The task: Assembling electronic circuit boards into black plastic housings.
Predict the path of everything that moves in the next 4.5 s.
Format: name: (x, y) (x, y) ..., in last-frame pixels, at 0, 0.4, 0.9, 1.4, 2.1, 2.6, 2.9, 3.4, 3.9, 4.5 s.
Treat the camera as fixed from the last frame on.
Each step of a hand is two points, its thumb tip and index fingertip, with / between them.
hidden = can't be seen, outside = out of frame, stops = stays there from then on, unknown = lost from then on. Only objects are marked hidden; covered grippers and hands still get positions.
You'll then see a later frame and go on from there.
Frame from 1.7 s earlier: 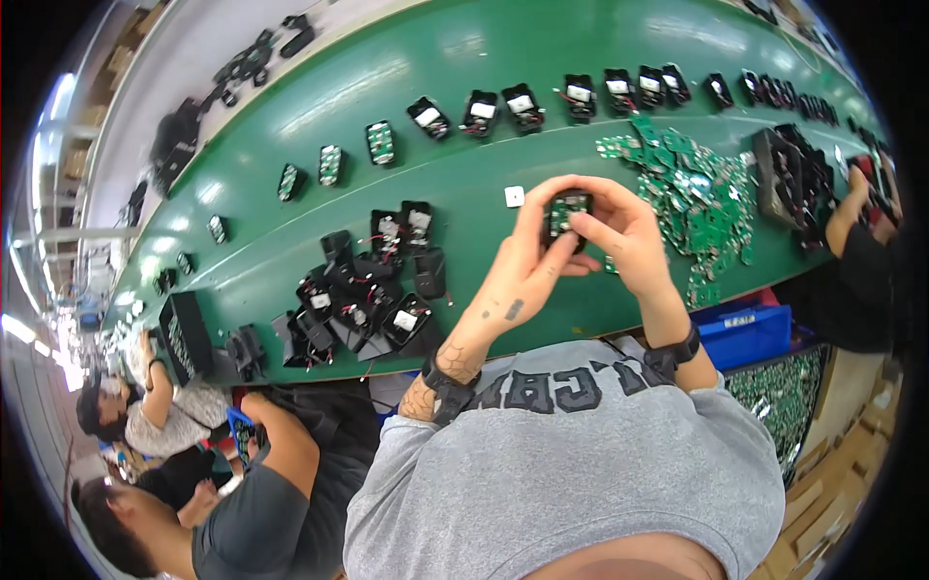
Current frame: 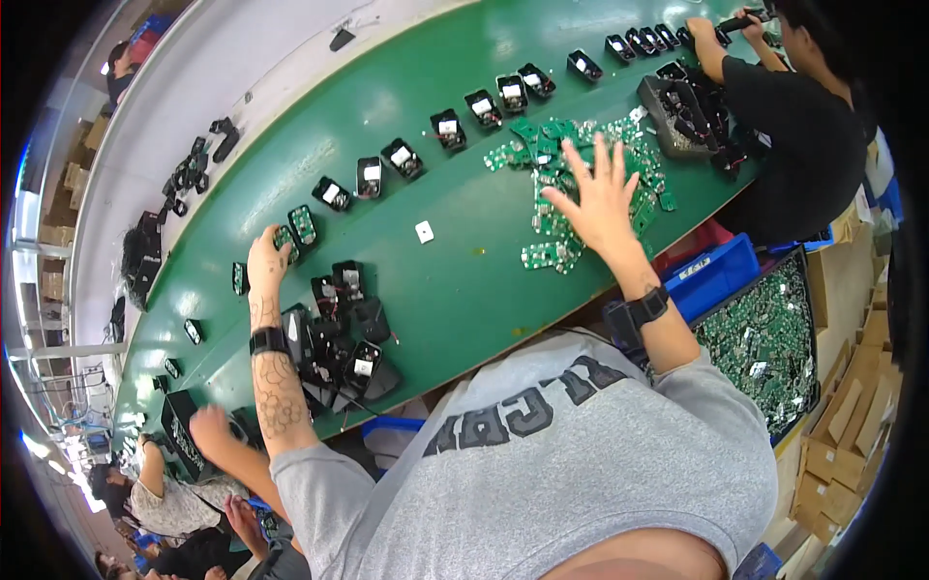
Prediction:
black housing with green circuit board: (286, 242) (262, 260) stops
black plastic housing with red wire: (332, 193) (332, 193) (332, 193) (321, 202) (318, 225) (366, 303) (378, 298) (372, 307) (379, 305) (368, 298)
green circuit board: hidden hidden hidden (453, 212) (441, 201) (433, 273) (435, 276) (446, 293) (458, 312) (469, 314)
left hand: (286, 247)/(274, 225) (530, 164)/(535, 137) (524, 220)/(510, 180) (311, 184)/(308, 185) (313, 217)/(311, 193) (368, 312)/(361, 276) (379, 310)/(373, 278) (370, 316)/(371, 292) (384, 312)/(374, 289) (374, 308)/(354, 287)
right hand: (552, 195)/(574, 146) (526, 221)/(521, 189) (545, 234)/(547, 184) (462, 231)/(464, 198) (446, 222)/(432, 178) (465, 299)/(452, 282) (449, 288)/(431, 254) (490, 298)/(452, 292) (476, 291)/(452, 269) (479, 331)/(462, 286)

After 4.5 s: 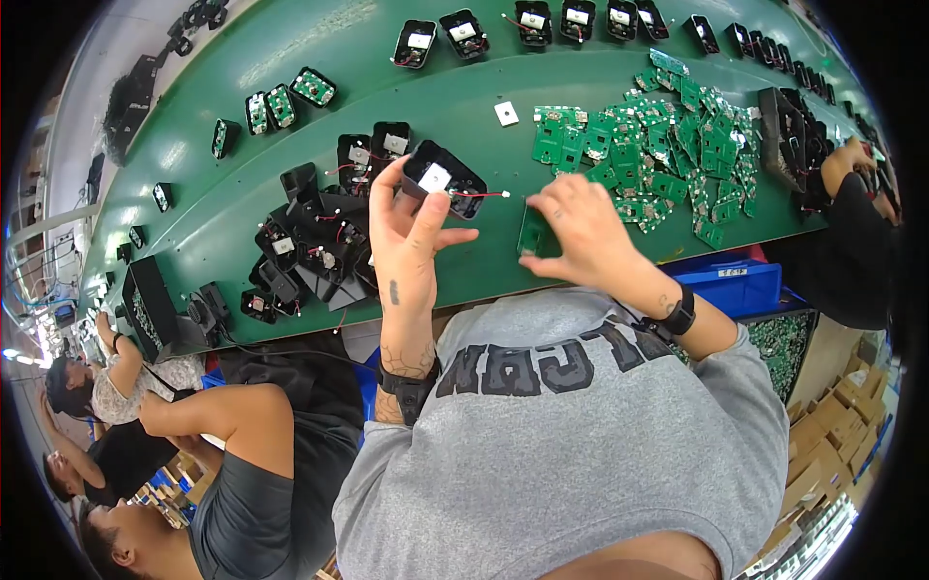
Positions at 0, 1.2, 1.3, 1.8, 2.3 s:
black plastic housing with red wire: (444, 180) (505, 166) (505, 168) (544, 178) (566, 170)
green circuit board: (534, 232) (570, 178) (573, 177) (562, 184) (587, 160)
left hand: (439, 194)/(409, 159) (524, 189)/(470, 142) (522, 189)/(470, 144) (545, 180)/(537, 139) (557, 169)/(551, 131)
right hand: (536, 254)/(539, 198) (598, 219)/(561, 125) (596, 225)/(568, 127) (572, 230)/(555, 176) (579, 189)/(568, 170)

